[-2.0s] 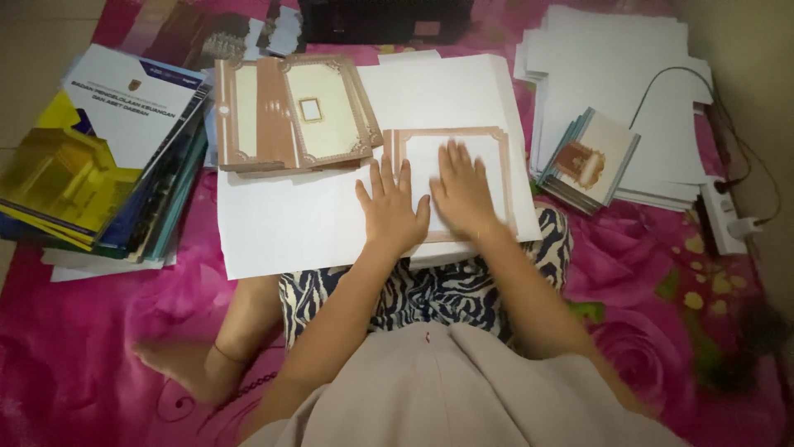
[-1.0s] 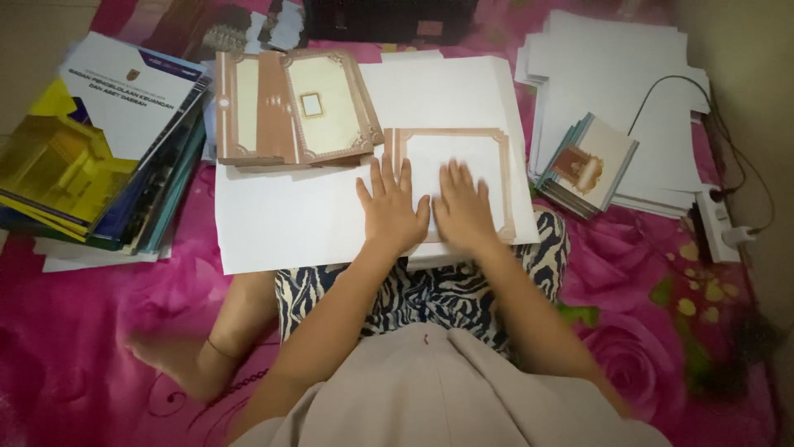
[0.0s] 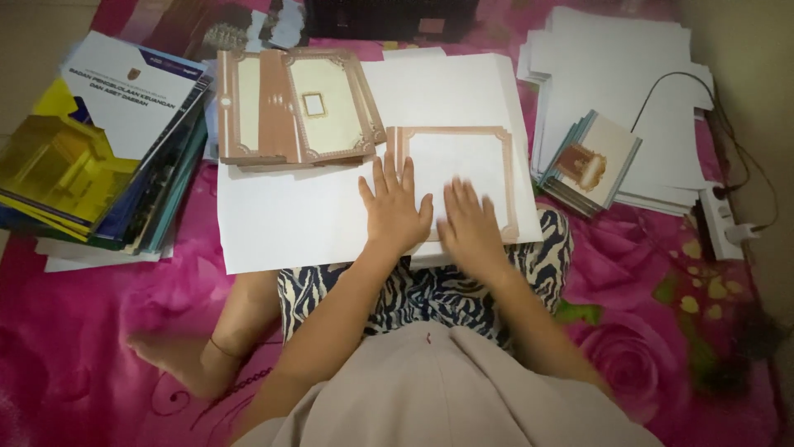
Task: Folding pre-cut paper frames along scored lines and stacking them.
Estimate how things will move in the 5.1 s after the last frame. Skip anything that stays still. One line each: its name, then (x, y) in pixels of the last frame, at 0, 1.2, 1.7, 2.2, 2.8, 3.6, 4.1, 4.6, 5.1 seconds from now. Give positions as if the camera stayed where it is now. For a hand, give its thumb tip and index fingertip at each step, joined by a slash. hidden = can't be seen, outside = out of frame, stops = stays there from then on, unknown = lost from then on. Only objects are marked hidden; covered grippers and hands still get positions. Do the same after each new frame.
right hand: (441, 218)/(447, 186) (440, 228)/(446, 198) (440, 223)/(447, 191) (442, 180)/(448, 153) (440, 157)/(448, 130) (440, 194)/(450, 167) (441, 231)/(447, 201) (439, 217)/(446, 187) (440, 180)/(448, 152)

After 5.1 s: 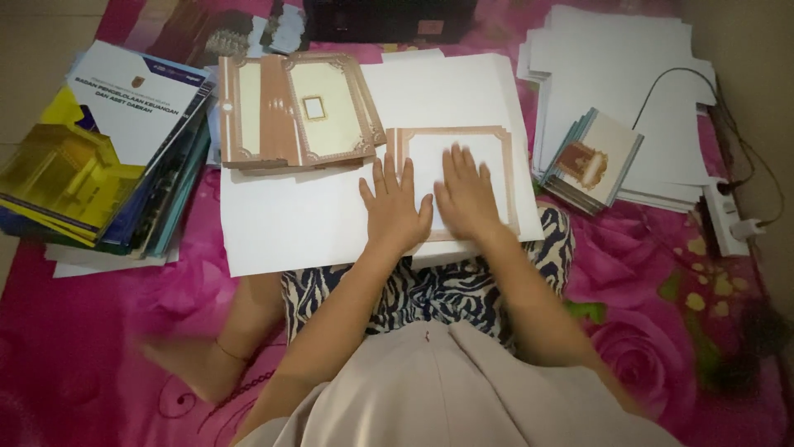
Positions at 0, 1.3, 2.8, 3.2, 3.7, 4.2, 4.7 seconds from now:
left hand: (428, 196)/(407, 163) (428, 199)/(404, 164) (476, 213)/(469, 176) (474, 211)/(465, 174) (478, 173)/(467, 138) (436, 250)/(416, 213) (474, 184)/(460, 148)
right hand: (438, 182)/(447, 154) (490, 182)/(507, 155) stops

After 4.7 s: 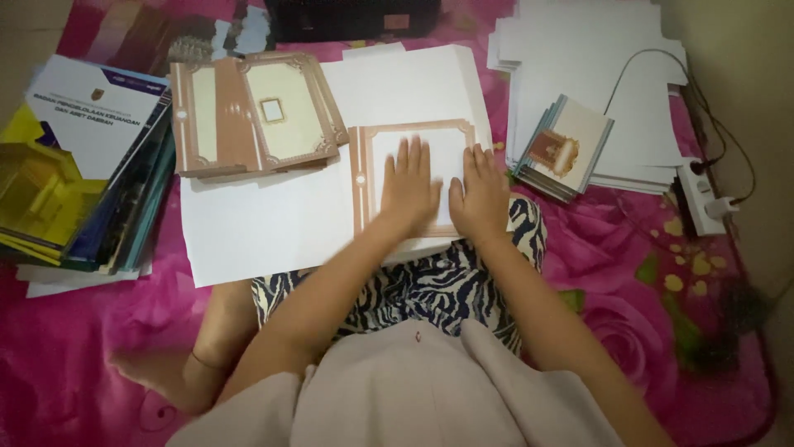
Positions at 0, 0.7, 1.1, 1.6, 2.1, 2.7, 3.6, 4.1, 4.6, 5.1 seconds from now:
left hand: (440, 179)/(424, 145) (444, 213)/(435, 173) (432, 157)/(422, 126) (440, 185)/(433, 151) (418, 261)/(415, 219) (428, 160)/(422, 128) (439, 241)/(441, 200) (425, 193)/(422, 154) (432, 152)/(422, 121) (384, 270)/(373, 227)

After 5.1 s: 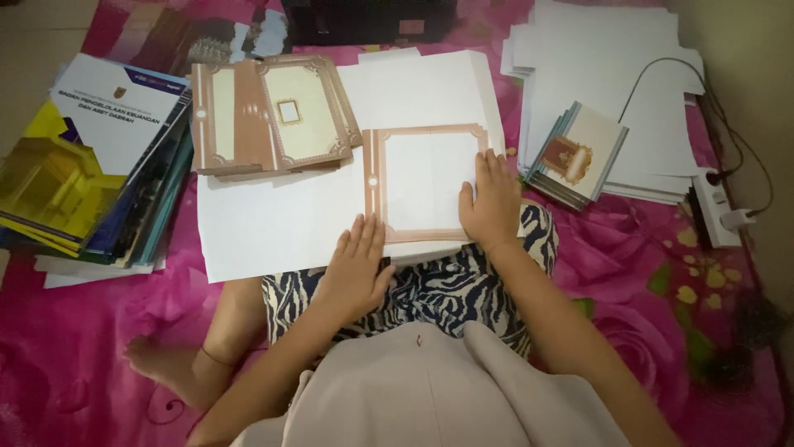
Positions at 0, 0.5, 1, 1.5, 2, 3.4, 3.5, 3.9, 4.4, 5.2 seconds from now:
brown-bordered paper frame card: (299, 113) (299, 113) (299, 113) (299, 113) (299, 113) (299, 113) (299, 113) (300, 120) (301, 119) (466, 77)
left hand: (392, 268)/(383, 225) (445, 159)/(433, 125) (446, 184)/(442, 147) (449, 244)/(453, 200) (457, 248)/(454, 206) (337, 176)/(314, 143) (336, 169)/(301, 136) (337, 173)/(307, 145) (320, 174)/(300, 142) (348, 178)/(326, 137)
right hand: (465, 184)/(478, 155) (468, 180)/(480, 153) (466, 184)/(478, 156) (467, 184)/(480, 155) (465, 183)/(478, 155) (448, 181)/(467, 181) (420, 164)/(430, 146) (342, 135)/(345, 114) (352, 122)/(360, 106) (480, 124)/(492, 105)

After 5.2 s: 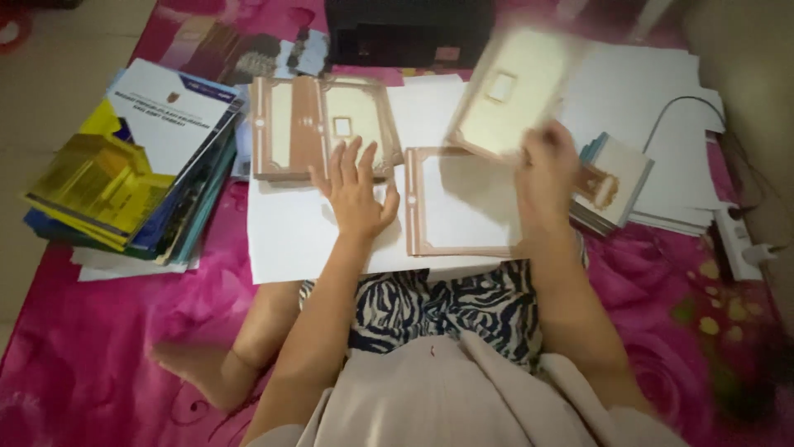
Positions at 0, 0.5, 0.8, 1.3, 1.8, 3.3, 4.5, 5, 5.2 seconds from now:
brown-bordered paper frame card: (515, 94) (470, 185) (457, 186) (458, 192) stops
left hand: (391, 186)/(376, 145) (457, 212)/(435, 188) (422, 201)/(399, 170) (424, 204)/(412, 177) (430, 198)/(412, 177) (428, 199)/(411, 171) stops
right hand: (526, 139)/(539, 122) (448, 237)/(443, 221) (461, 229)/(462, 203) (455, 220)/(463, 208) (446, 165)/(455, 141) (448, 234)/(459, 205) (445, 196)/(458, 172) (447, 239)/(457, 211) (445, 175)/(457, 149)

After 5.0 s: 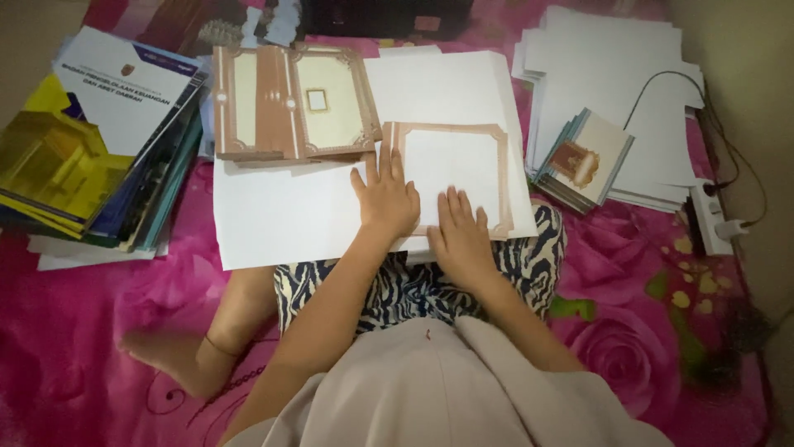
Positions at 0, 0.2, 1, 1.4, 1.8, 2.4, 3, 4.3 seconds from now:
right hand: (432, 225)/(442, 196) (430, 158)/(442, 131) (433, 177)/(442, 149) (430, 173)/(442, 144) (437, 236)/(445, 203) (425, 181)/(437, 154) (433, 195)/(441, 167) (431, 161)/(440, 136)

